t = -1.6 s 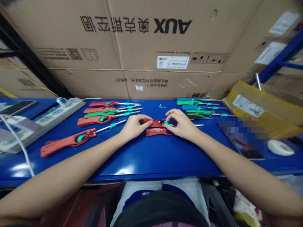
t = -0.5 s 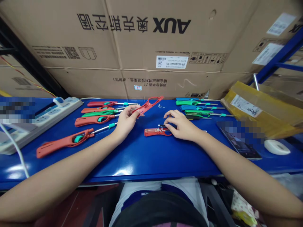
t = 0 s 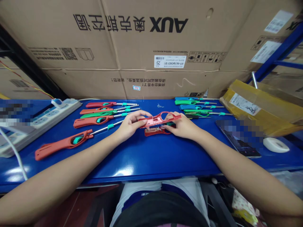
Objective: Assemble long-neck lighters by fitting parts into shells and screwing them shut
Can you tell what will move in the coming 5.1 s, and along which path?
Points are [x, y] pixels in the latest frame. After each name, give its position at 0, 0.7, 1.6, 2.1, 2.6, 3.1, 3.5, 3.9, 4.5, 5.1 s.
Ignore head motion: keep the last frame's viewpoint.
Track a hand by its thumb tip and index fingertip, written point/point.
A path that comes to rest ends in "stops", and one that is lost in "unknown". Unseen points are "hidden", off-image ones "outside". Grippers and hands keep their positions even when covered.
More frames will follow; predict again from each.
red lighter shell half: [159, 120] [163, 143] stops
red lighter shell half: [159, 132] [158, 131] [158, 131] [160, 130] [160, 129] [161, 130] [160, 127] [157, 123] stops
clear gas tank: [152, 130] [153, 129] [154, 126] [156, 132] [156, 135] [156, 136] [155, 136] [155, 136] [156, 134] [152, 130]
metal lighter neck with wired igniter: hidden hidden hidden hidden [200, 129] [198, 125] [201, 124] [201, 126] [199, 126] [170, 131]
teal lighter trigger: [168, 124] hidden hidden hidden hidden hidden hidden [174, 128] stops
left hand: [149, 121]/[151, 117] [154, 129]/[154, 129] [153, 126]/[154, 127] [154, 132]/[156, 132] [154, 137]/[154, 134] [154, 132]/[156, 132] [152, 129]/[155, 128] [151, 127]/[154, 124] [154, 135]/[154, 135] [154, 139]/[155, 134]
right hand: [164, 126]/[165, 125] [163, 128]/[164, 129] [163, 126]/[164, 129] [165, 125]/[162, 121] [165, 124]/[161, 123] [167, 120]/[165, 121] [167, 120]/[166, 121] [164, 130]/[166, 130] [167, 122]/[165, 122] [169, 126]/[168, 128]

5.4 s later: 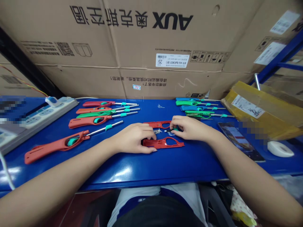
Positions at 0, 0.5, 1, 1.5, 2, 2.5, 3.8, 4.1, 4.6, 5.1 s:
red lighter shell half: [162, 144] [163, 143] [163, 143] [163, 143] [163, 143] [163, 143] [159, 142] stops
metal lighter neck with wired igniter: [170, 133] [166, 132] [166, 134] [171, 136] [178, 135] [177, 134] [176, 140] [178, 142] [178, 142] [171, 142]
teal lighter trigger: [175, 129] [173, 129] [173, 128] [171, 127] [170, 133] stops
left hand: [156, 150]/[155, 143] [158, 134]/[159, 127] [156, 131]/[156, 132] [154, 136]/[155, 135] [155, 134]/[154, 134] [155, 130]/[153, 131] [156, 148]/[159, 139] stops
right hand: [174, 131]/[172, 131] [167, 129]/[169, 129] [170, 128]/[170, 126] [172, 129]/[171, 127] [177, 130]/[177, 131] [181, 137]/[182, 137] [178, 143]/[178, 142] [181, 144]/[181, 143] [180, 145]/[184, 144] [174, 143]/[174, 139]

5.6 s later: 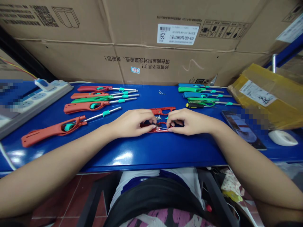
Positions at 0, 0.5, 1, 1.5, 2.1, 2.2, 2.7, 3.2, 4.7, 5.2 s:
metal lighter neck with wired igniter: [165, 130] [163, 128] [162, 124] [162, 124] [165, 132] [166, 132] [179, 133] [178, 128] [176, 125] [174, 125]
left hand: [154, 127]/[155, 125] [156, 121]/[155, 120] [155, 124]/[155, 123] [155, 124]/[154, 126] [155, 127]/[154, 128] [155, 127]/[154, 128] [156, 124]/[154, 124] stops
right hand: [171, 130]/[169, 131] [167, 131]/[167, 132] [167, 127]/[167, 129] [166, 127]/[168, 129] [168, 135]/[170, 133] [170, 132]/[171, 131] [181, 135]/[186, 133] [180, 131]/[184, 130] [177, 126]/[176, 128] [175, 125]/[174, 126]

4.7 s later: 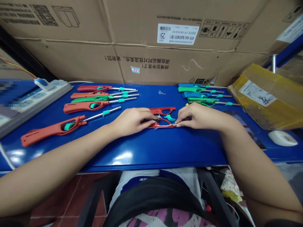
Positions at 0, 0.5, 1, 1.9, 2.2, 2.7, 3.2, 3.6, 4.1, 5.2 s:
teal lighter trigger: [170, 118] [170, 118] [170, 118] [168, 118] [167, 119] [164, 123] [164, 123] [164, 123] [164, 123] [161, 124]
left hand: [154, 122]/[156, 121] [154, 122]/[156, 121] [154, 123]/[156, 121] [154, 123]/[152, 123] [154, 126]/[152, 124] [153, 123]/[154, 123] [153, 124]/[154, 126] [152, 123]/[150, 125] [152, 123]/[150, 125] [153, 122]/[154, 123]
right hand: [177, 126]/[176, 127] [175, 124]/[174, 126] [174, 125]/[176, 127] [175, 120]/[175, 120] [174, 122]/[174, 123] [172, 123]/[173, 127] [172, 124]/[173, 129] [172, 124]/[174, 129] [172, 124]/[174, 129] [170, 126]/[172, 130]

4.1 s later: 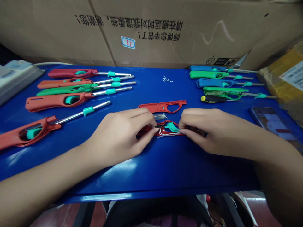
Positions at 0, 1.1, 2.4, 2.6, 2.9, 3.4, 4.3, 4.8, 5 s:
teal lighter trigger: [172, 127] [167, 129] [167, 128] [167, 128] [167, 127] [167, 127] [166, 124] [165, 126] [165, 129]
left hand: [154, 129]/[152, 130] [156, 127]/[157, 127] [155, 127]/[163, 124] [156, 125]/[160, 125] [156, 124]/[157, 126] [156, 125]/[159, 126] [154, 131]/[163, 122] [155, 132]/[161, 127] [155, 135]/[160, 131]
right hand: [183, 129]/[186, 136] [180, 132]/[182, 137] [179, 134]/[182, 138] [178, 134]/[183, 138] [179, 134]/[183, 138] [179, 133]/[183, 138] [175, 129]/[169, 126] [174, 129]/[170, 131] [171, 132]/[168, 133]

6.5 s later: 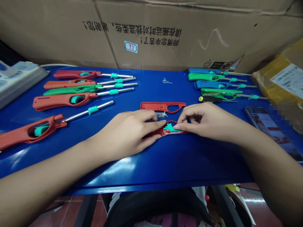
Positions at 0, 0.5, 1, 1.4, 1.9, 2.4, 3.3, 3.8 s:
red lighter shell half: [161, 131] [162, 131] [158, 127] [157, 127] [159, 128] [160, 128] [161, 123] [161, 123]
clear gas tank: [160, 115] [160, 115] [161, 115] [156, 115] [154, 116] [151, 113] [161, 114] [161, 115]
metal lighter neck with wired igniter: hidden hidden [188, 127] [187, 127] [225, 122] [231, 125] hidden hidden
teal lighter trigger: [169, 128] [170, 127] [168, 125] [167, 125] [166, 125] [167, 125] [171, 122] [171, 122]
left hand: [160, 135]/[166, 126] [160, 135]/[164, 130] [159, 127]/[165, 118] [152, 115]/[154, 112] [152, 116]/[149, 114] [148, 115]/[145, 113] [159, 114]/[162, 115] [159, 114]/[162, 116]
right hand: [175, 127]/[180, 130] [173, 130]/[179, 130] [174, 130]/[173, 129] [173, 131]/[171, 130] [174, 132]/[172, 133] [173, 128]/[172, 130] [168, 120]/[172, 118] [170, 121]/[173, 119]

